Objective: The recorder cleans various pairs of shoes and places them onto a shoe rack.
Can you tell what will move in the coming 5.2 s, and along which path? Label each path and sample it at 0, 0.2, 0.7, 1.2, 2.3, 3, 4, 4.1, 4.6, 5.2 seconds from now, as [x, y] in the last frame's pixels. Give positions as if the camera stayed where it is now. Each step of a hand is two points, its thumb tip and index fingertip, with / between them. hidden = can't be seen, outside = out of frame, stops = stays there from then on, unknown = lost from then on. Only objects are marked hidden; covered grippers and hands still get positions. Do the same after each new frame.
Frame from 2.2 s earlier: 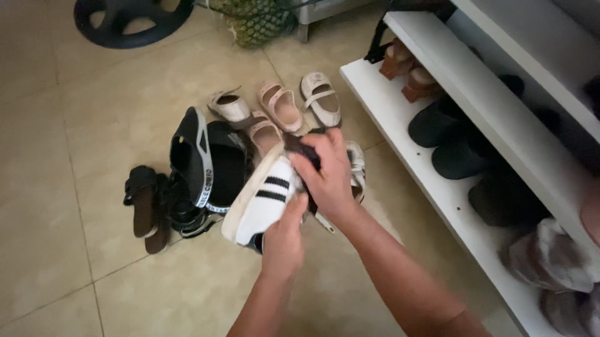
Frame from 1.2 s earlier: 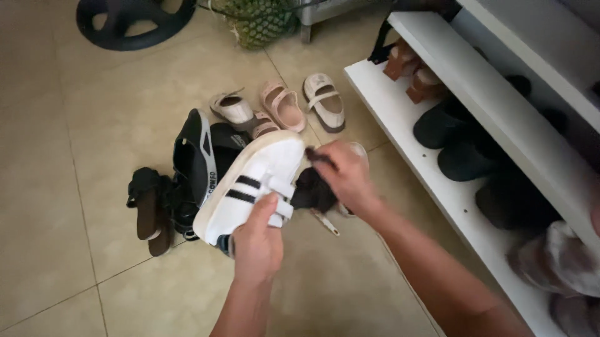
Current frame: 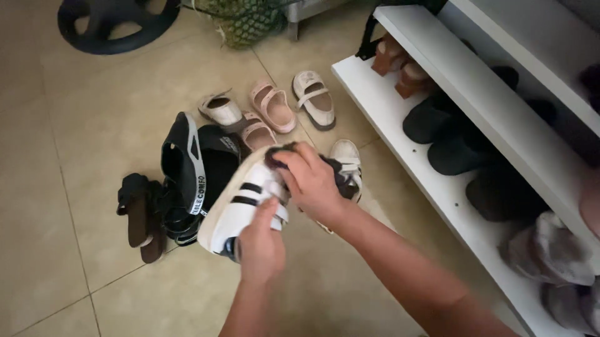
white sneaker with black stripes: [246, 202] [240, 191] [261, 207] [272, 215] [260, 209] [267, 216] [286, 222] [303, 238] [275, 210] [265, 211]
dark cleaning cloth: [323, 168] [301, 193] [310, 183] [314, 190] [312, 151] [289, 189] [294, 202] [261, 201] [327, 206] [287, 195]
left hand: [270, 204]/[271, 195] [259, 194]/[258, 182] [294, 213]/[293, 204] [306, 215]/[299, 196] [286, 221]/[284, 207] [291, 230]/[290, 209] [307, 240]/[303, 216] [322, 256]/[320, 230] [290, 223]/[291, 208] [285, 228]/[282, 208]
right hand: [280, 171]/[277, 156] [304, 174]/[304, 163] [305, 146]/[306, 141] [300, 152]/[304, 146] [312, 194]/[304, 183] [319, 213]/[311, 204] [297, 218]/[293, 208] [270, 214]/[257, 205] [336, 217]/[324, 209] [301, 209]/[292, 202]

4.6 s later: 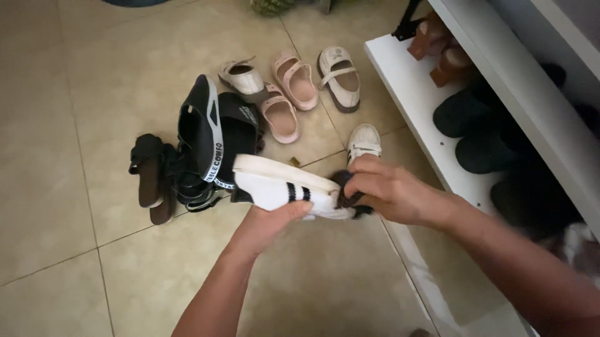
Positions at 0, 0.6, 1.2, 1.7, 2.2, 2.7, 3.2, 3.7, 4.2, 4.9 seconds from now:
white sneaker with black stripes: [291, 190] [281, 190] [309, 218] [272, 181] [286, 189] [293, 191] [267, 166] [281, 170] [285, 173] [293, 176]
dark cleaning cloth: [349, 192] [309, 176] [268, 184] [370, 201] [307, 166] [325, 176] [344, 193] [332, 157] [340, 164] [334, 168]
left hand: [305, 205]/[307, 190] [301, 209]/[298, 189] [327, 236]/[323, 219] [282, 190]/[278, 169] [295, 199]/[293, 177] [303, 205]/[303, 183] [250, 164]/[249, 146] [261, 169]/[277, 151] [269, 172]/[280, 159] [264, 175]/[282, 159]
right hand: [356, 204]/[347, 195] [322, 191]/[315, 184] [270, 191]/[266, 179] [368, 190]/[365, 178] [306, 179]/[307, 167] [309, 188]/[313, 175] [342, 186]/[344, 173] [326, 141]/[336, 132] [326, 153]/[337, 142] [332, 160]/[347, 150]

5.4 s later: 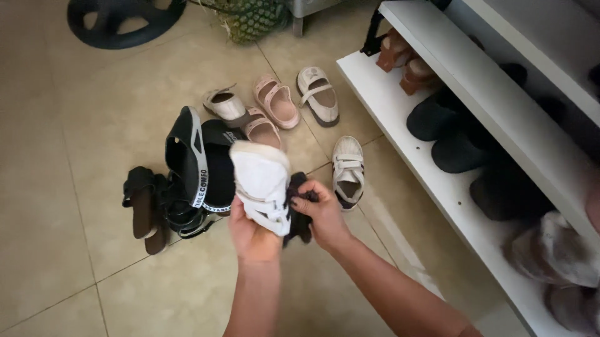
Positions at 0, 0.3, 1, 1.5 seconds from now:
white sneaker with black stripes: [262, 185] [253, 187] [261, 171] [279, 161]
dark cleaning cloth: [299, 208] [314, 208] [298, 236] [305, 235]
left hand: [242, 190]/[253, 173] [231, 190]/[242, 172] [224, 180]/[244, 158] [223, 190]/[261, 166]
right hand: [293, 202]/[300, 194] [312, 188]/[317, 174] [287, 231]/[285, 204] [286, 219]/[299, 198]

